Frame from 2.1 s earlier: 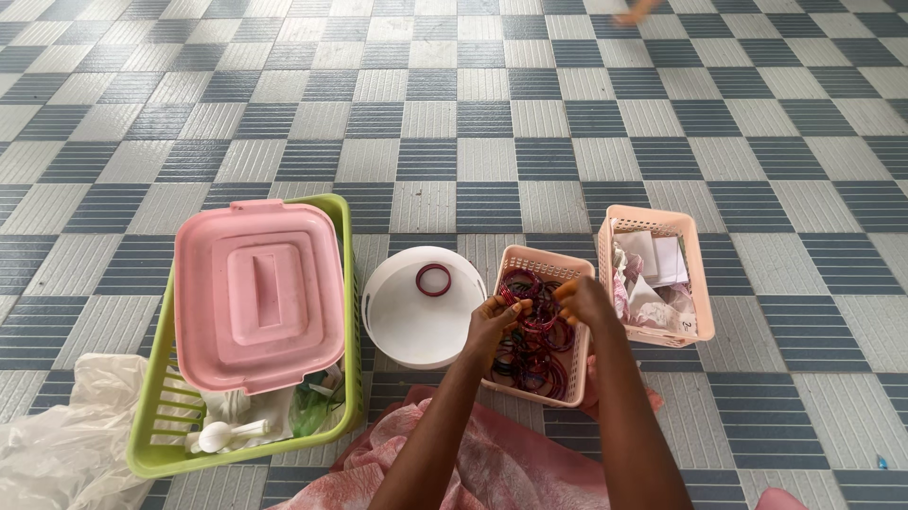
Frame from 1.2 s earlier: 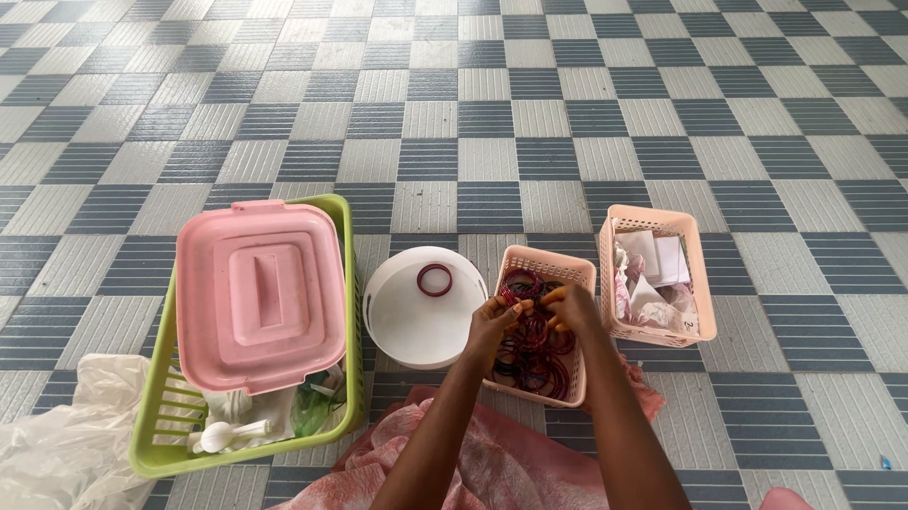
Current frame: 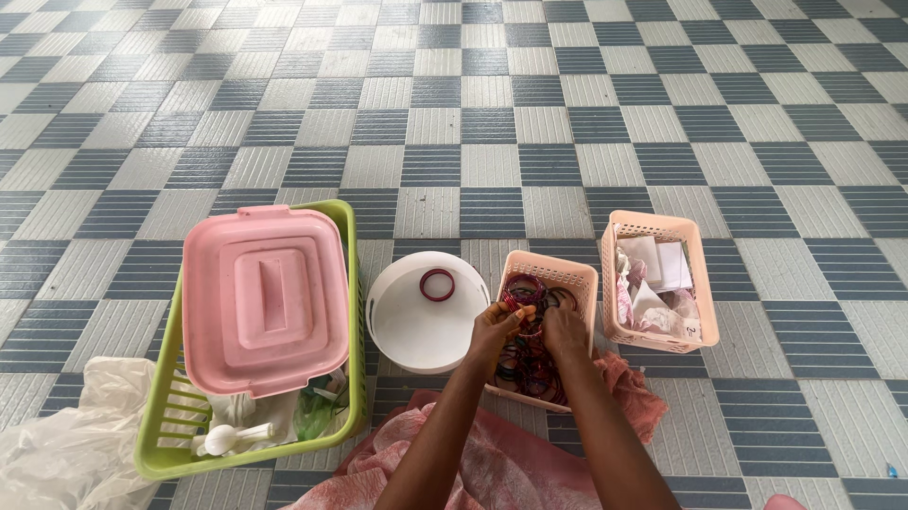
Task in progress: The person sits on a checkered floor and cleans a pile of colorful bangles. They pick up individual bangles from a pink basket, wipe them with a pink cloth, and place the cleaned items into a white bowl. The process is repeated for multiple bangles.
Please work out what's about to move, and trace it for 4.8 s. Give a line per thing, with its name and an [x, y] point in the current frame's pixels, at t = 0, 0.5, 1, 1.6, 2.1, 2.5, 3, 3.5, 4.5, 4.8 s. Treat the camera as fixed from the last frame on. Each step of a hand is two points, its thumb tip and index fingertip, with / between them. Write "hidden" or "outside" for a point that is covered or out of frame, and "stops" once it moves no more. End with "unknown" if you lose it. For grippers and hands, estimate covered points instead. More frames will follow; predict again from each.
right hand: [553, 328]/[556, 325] [559, 318]/[558, 311] [550, 306]/[547, 296] [540, 302]/[542, 302] [555, 298]/[555, 295] [554, 300]/[557, 290] [555, 300]/[555, 292] [568, 296]/[563, 287] [544, 301]/[544, 295] [536, 305]/[533, 298]

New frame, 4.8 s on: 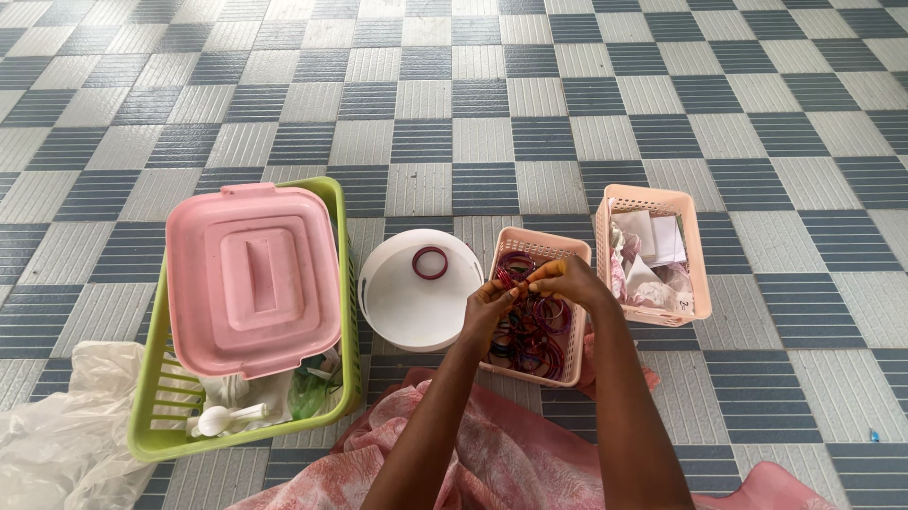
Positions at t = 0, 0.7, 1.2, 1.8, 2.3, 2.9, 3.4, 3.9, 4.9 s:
right hand: [533, 289]/[530, 281] [530, 318]/[530, 315] [530, 328]/[532, 326] [533, 295]/[535, 293] [528, 296]/[528, 291] [527, 295]/[539, 270] [528, 309]/[521, 262] [520, 313]/[516, 268] [521, 312]/[517, 268]

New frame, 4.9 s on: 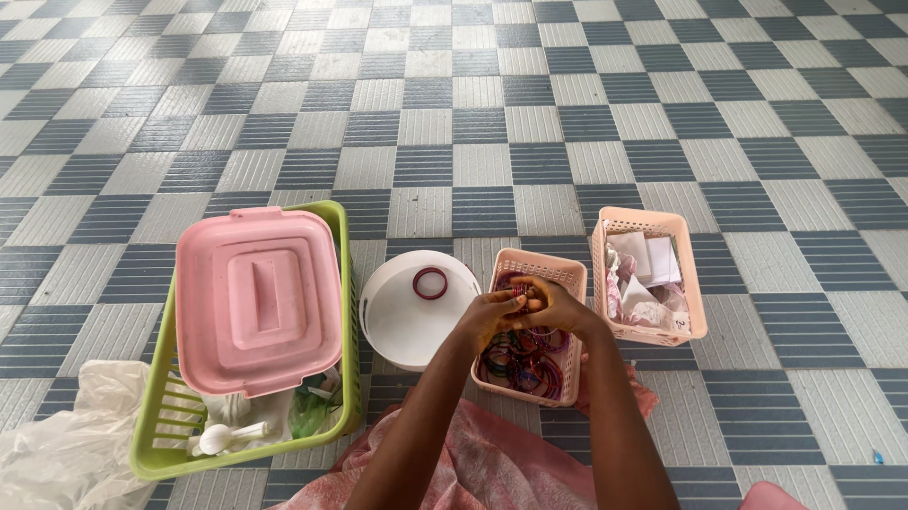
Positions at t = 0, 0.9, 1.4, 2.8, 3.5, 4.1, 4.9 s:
right hand: [515, 325]/[511, 281] [520, 323]/[517, 283] [518, 324]/[509, 279] [518, 325]/[509, 275] [516, 320]/[514, 280] [530, 295]/[523, 279] [529, 294]/[527, 290]

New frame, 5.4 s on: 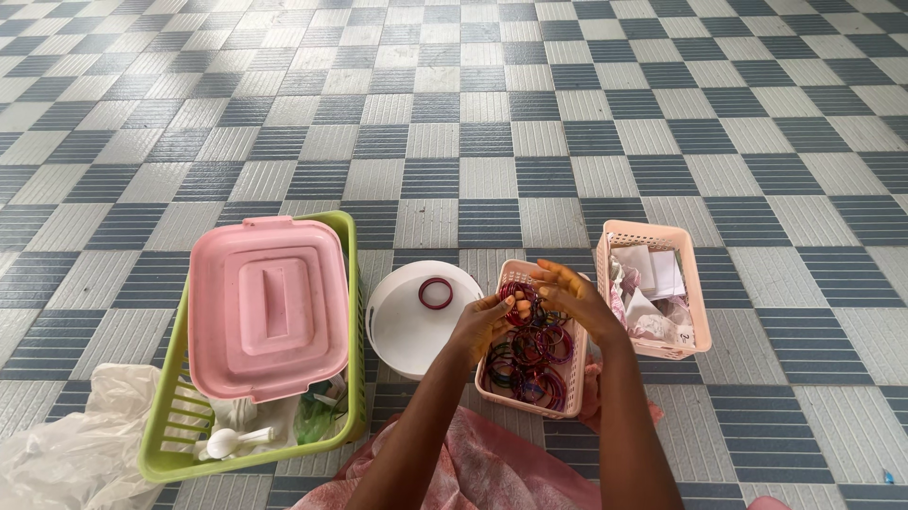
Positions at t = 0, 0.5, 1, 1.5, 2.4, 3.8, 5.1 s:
right hand: [542, 289]/[540, 262] [520, 334]/[511, 284] [515, 337]/[509, 289] [514, 332]/[509, 293] [515, 332]/[507, 286] [513, 337]/[513, 293] [530, 297]/[533, 295]

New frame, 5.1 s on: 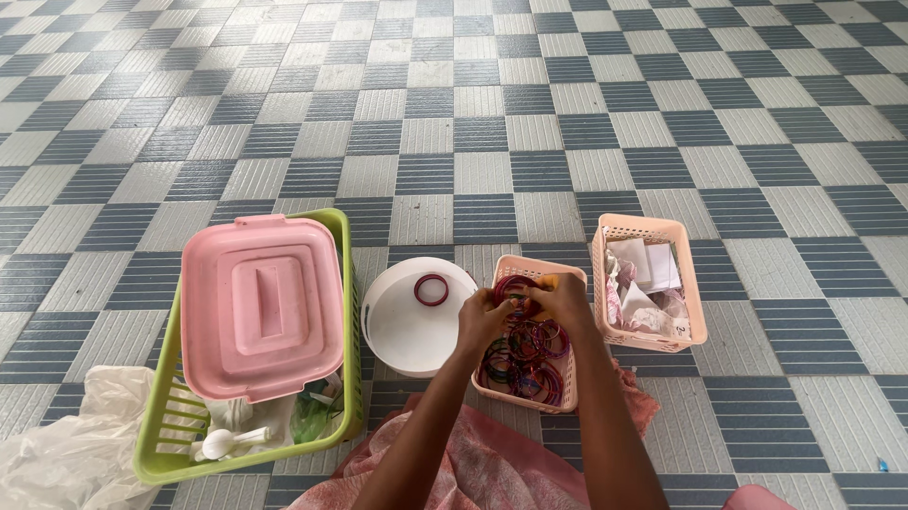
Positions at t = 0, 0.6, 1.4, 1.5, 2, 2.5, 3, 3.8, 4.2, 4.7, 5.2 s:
stack of dark red bangles: [515, 296] [492, 289] [441, 309] [443, 311] [446, 311] [449, 311] [450, 311] [453, 307] stops
left hand: [514, 301]/[503, 299] [477, 284]/[471, 288] [431, 314]/[432, 319] [437, 314]/[433, 314] [442, 314]/[439, 315] [452, 314]/[438, 311] [454, 338]/[433, 304] [459, 337]/[439, 299] [462, 333]/[439, 303] [463, 332]/[435, 307] [457, 327]/[440, 308]
right hand: [527, 293]/[530, 291] [500, 281]/[507, 279] [461, 293]/[458, 292] [462, 298]/[460, 295] [461, 296]/[460, 293] [462, 294]/[462, 291] [463, 292]/[463, 290] [469, 288]/[467, 285] [470, 286]/[465, 286] [469, 285]/[458, 277] [469, 285]/[457, 275]

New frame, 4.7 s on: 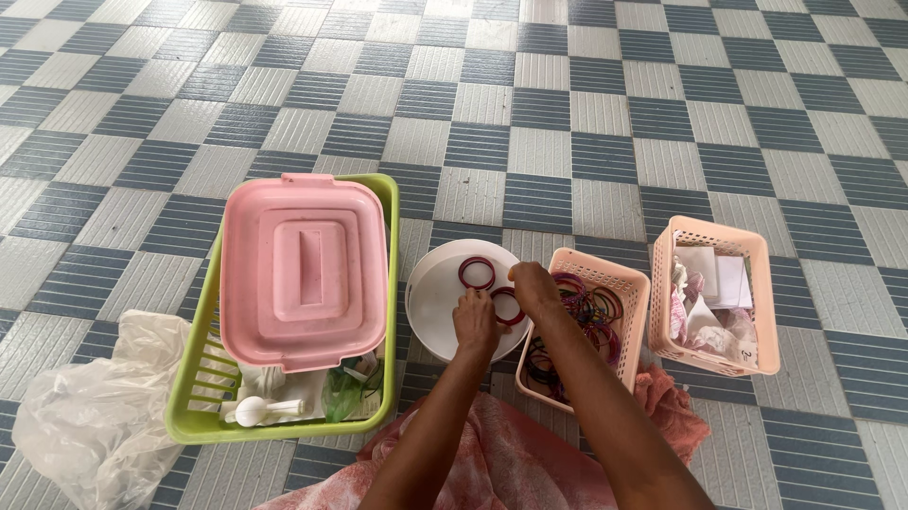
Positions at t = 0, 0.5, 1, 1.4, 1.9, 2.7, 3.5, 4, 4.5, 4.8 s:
left hand: [510, 333]/[483, 303] [503, 327]/[488, 305] [553, 310]/[550, 299] [574, 348]/[572, 336] [584, 349]/[577, 338] [584, 335]/[579, 322] [567, 319]/[569, 313] stops
right hand: [522, 285]/[511, 274] [523, 284]/[511, 272] [595, 292]/[587, 284] [603, 323]/[599, 317] [587, 331]/[595, 329] [598, 337]/[601, 339] [574, 337]/[573, 325] [591, 329]/[589, 323] [577, 347]/[597, 342] [582, 336]/[600, 339]

